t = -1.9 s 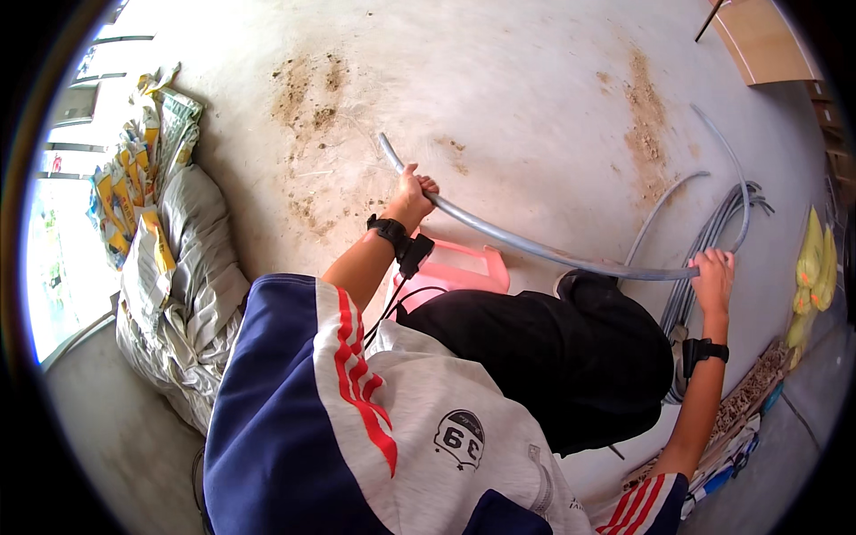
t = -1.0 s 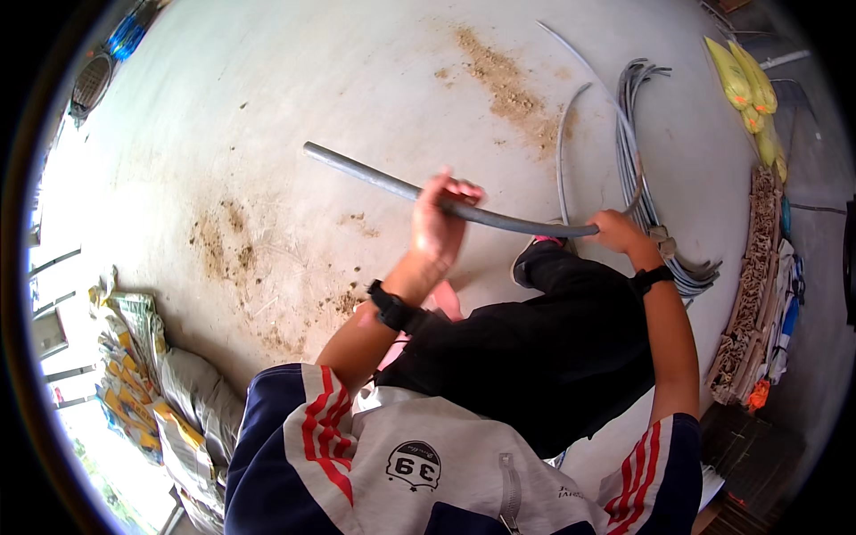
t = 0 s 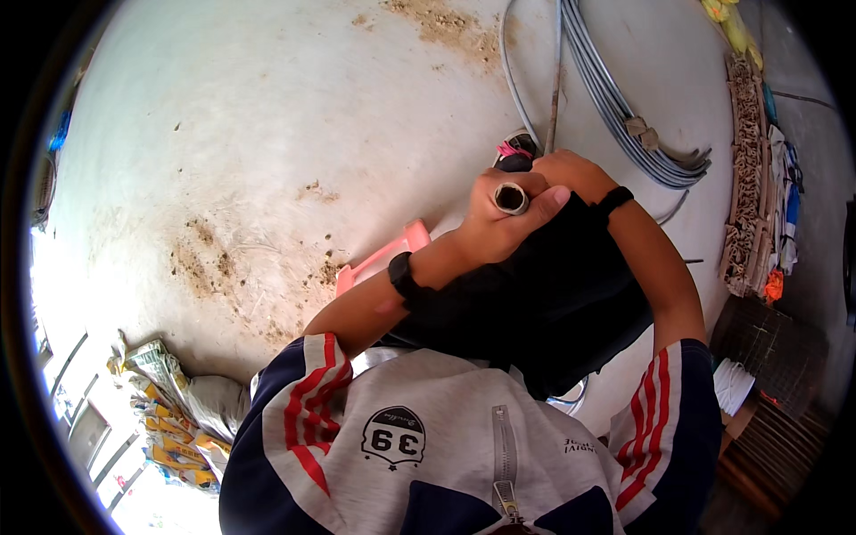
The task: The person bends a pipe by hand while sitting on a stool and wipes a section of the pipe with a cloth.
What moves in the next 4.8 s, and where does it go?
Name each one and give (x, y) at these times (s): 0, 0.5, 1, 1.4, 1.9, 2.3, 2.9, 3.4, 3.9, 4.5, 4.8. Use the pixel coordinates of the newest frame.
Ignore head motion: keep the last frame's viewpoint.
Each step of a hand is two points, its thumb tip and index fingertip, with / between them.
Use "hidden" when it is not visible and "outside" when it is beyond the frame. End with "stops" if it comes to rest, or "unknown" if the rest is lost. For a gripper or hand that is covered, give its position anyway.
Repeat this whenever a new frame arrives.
curved gray metal pipe: (551, 140) (498, 161) (538, 124) (515, 105) (519, 117) (597, 118) (613, 130) (586, 136) (613, 119) stops
brown wiping cloth: (642, 132) (642, 132) (642, 132) (642, 132) (642, 132) (642, 132) (642, 132) (653, 138) (614, 145) (588, 137) (595, 138)
left hand: (559, 194)/(539, 220) (253, 123)/(255, 162) (338, 169)/(317, 181) (427, 160)/(412, 153) (385, 198)/(371, 207) (466, 139)/(450, 143) (517, 123)/(509, 121) (514, 133)/(507, 128) (577, 156)/(588, 144) (556, 140)/(561, 136) (567, 143)/(573, 135)
right hand: (549, 203)/(543, 187) (504, 182)/(498, 163) (475, 165)/(476, 155) (446, 152)/(452, 143) (534, 107)/(538, 106) (619, 113)/(621, 113) (627, 126)/(638, 122) (644, 134)/(647, 139) (626, 164)/(626, 154) (606, 152)/(605, 137) (606, 151)/(606, 136)

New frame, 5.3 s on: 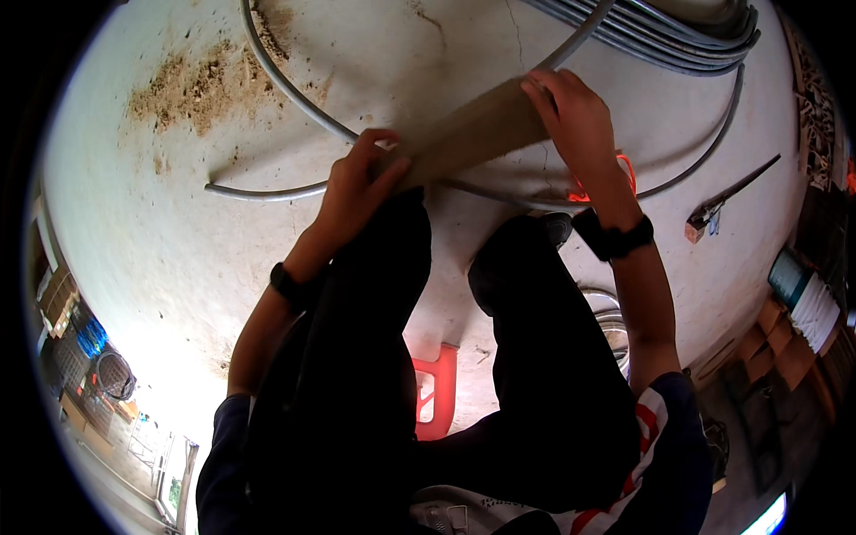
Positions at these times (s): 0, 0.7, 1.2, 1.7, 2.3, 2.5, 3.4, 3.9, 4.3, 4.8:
curved gray metal pipe: (554, 60) (570, 60) (557, 97) (581, 99) (585, 129) (588, 137) (598, 152) (586, 147) (594, 147) (593, 143)
brown wiping cloth: (471, 131) (459, 134) (435, 169) (434, 185) (449, 192) (440, 191) (442, 197) (431, 195) (424, 194) (424, 191)
left hand: (404, 164)/(398, 145) (423, 169)/(422, 137) (429, 191)/(402, 177) (399, 221)/(383, 214) (405, 208)/(394, 203) (377, 211)/(367, 210) (380, 213)/(378, 206) (369, 217)/(385, 184) (366, 224)/(381, 196) (367, 205)/(366, 168)
right hand: (529, 89)/(533, 74) (506, 120)/(502, 106) (459, 146)/(458, 141) (473, 169)/(472, 158) (472, 177)/(478, 174) (491, 187)/(496, 176) (496, 197)/(499, 192) (486, 187)/(494, 183) (485, 187)/(490, 181) (477, 187)/(483, 181)

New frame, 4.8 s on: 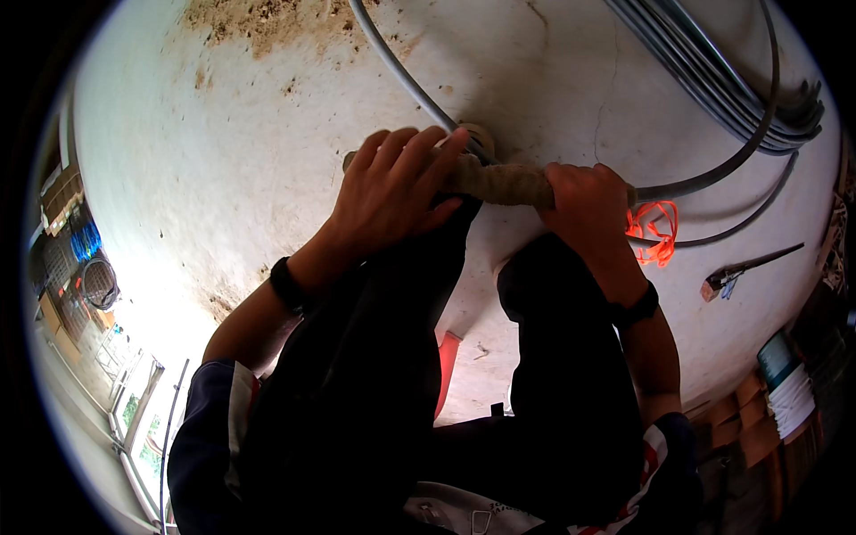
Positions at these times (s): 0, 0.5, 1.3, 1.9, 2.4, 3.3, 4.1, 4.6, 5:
curved gray metal pipe: (669, 190) (672, 182) (618, 167) (616, 142) (588, 128) (532, 182) (215, 534) (146, 457) (153, 413)
brown wiping cloth: (502, 183) (490, 167) (459, 164) (443, 168) (423, 176) (306, 257) (193, 416) (183, 460) (198, 469)
left hand: (442, 180)/(457, 141) (429, 171)/(413, 153) (437, 182)/(418, 173) (381, 200)/(380, 188) (364, 206)/(366, 183) (303, 281)/(292, 264) (204, 402)/(190, 401) (202, 454)/(193, 452) (207, 461)/(202, 453)
right hand: (548, 194)/(558, 190) (555, 183)/(566, 178) (499, 166)/(501, 171) (503, 160)/(507, 168) (473, 159)/(481, 166) (334, 263)/(338, 264) (208, 441)/(196, 453) (176, 469)/(173, 475) (187, 462)/(188, 466)

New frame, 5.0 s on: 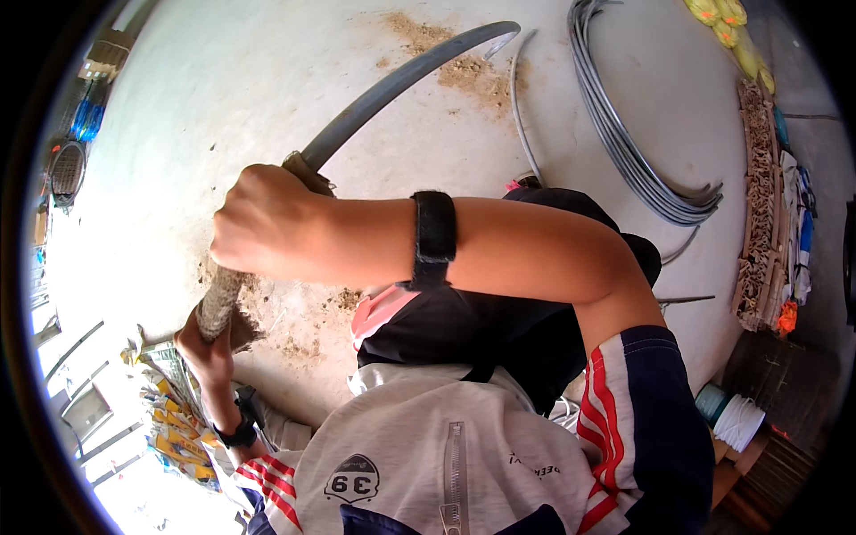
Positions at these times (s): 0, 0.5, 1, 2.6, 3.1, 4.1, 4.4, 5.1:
curved gray metal pipe: (321, 148) (338, 135) (321, 139) (389, 45) (305, 119) (358, 37) (363, 42) (371, 20)
brown wiping cloth: (222, 294) (252, 264) (252, 247) (293, 129) (380, 51) (409, 30) (447, 32) (454, 44)
left hand: (220, 311)/(218, 299) (251, 289)/(247, 289) (254, 253)/(248, 252) (260, 174)/(238, 166) (360, 67)/(351, 66) (449, 11)/(449, 17) (472, 23)/(470, 26) (476, 46)/(472, 45)
right hand: (274, 236)/(283, 235) (288, 213)/(291, 209) (277, 214)/(281, 211) (349, 89)/(355, 82) (400, 50)/(405, 44) (445, 25)/(452, 21) (463, 36)/(468, 34) (469, 55)/(472, 55)

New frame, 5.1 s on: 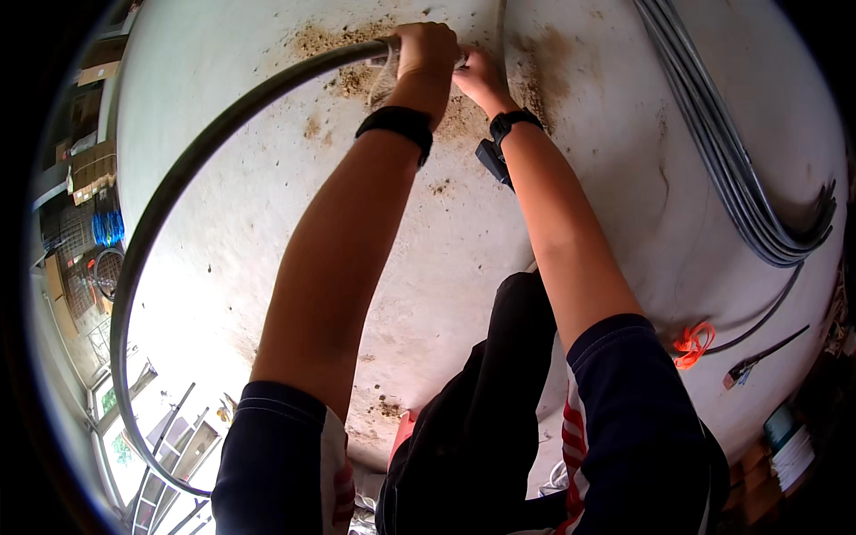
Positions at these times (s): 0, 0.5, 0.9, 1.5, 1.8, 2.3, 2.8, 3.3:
curved gray metal pipe: (227, 123) (241, 144) (241, 319) (359, 465) (429, 440) (446, 524) outside outside
brown wiping cloth: (388, 64) (382, 81) (392, 168) (423, 381) (455, 365) (480, 426) outside (719, 524)
left hand: (431, 48)/(425, 48) (430, 68)/(428, 74) (352, 216)/(326, 210) (434, 440)/(400, 434) outside outside outside outside
right hand: (433, 63)/(442, 55) (425, 84)/(427, 69) (433, 148)/(440, 136) (434, 366)/(421, 348) (463, 367)/(438, 358) (479, 418)/(463, 412) outside (755, 508)/(762, 514)

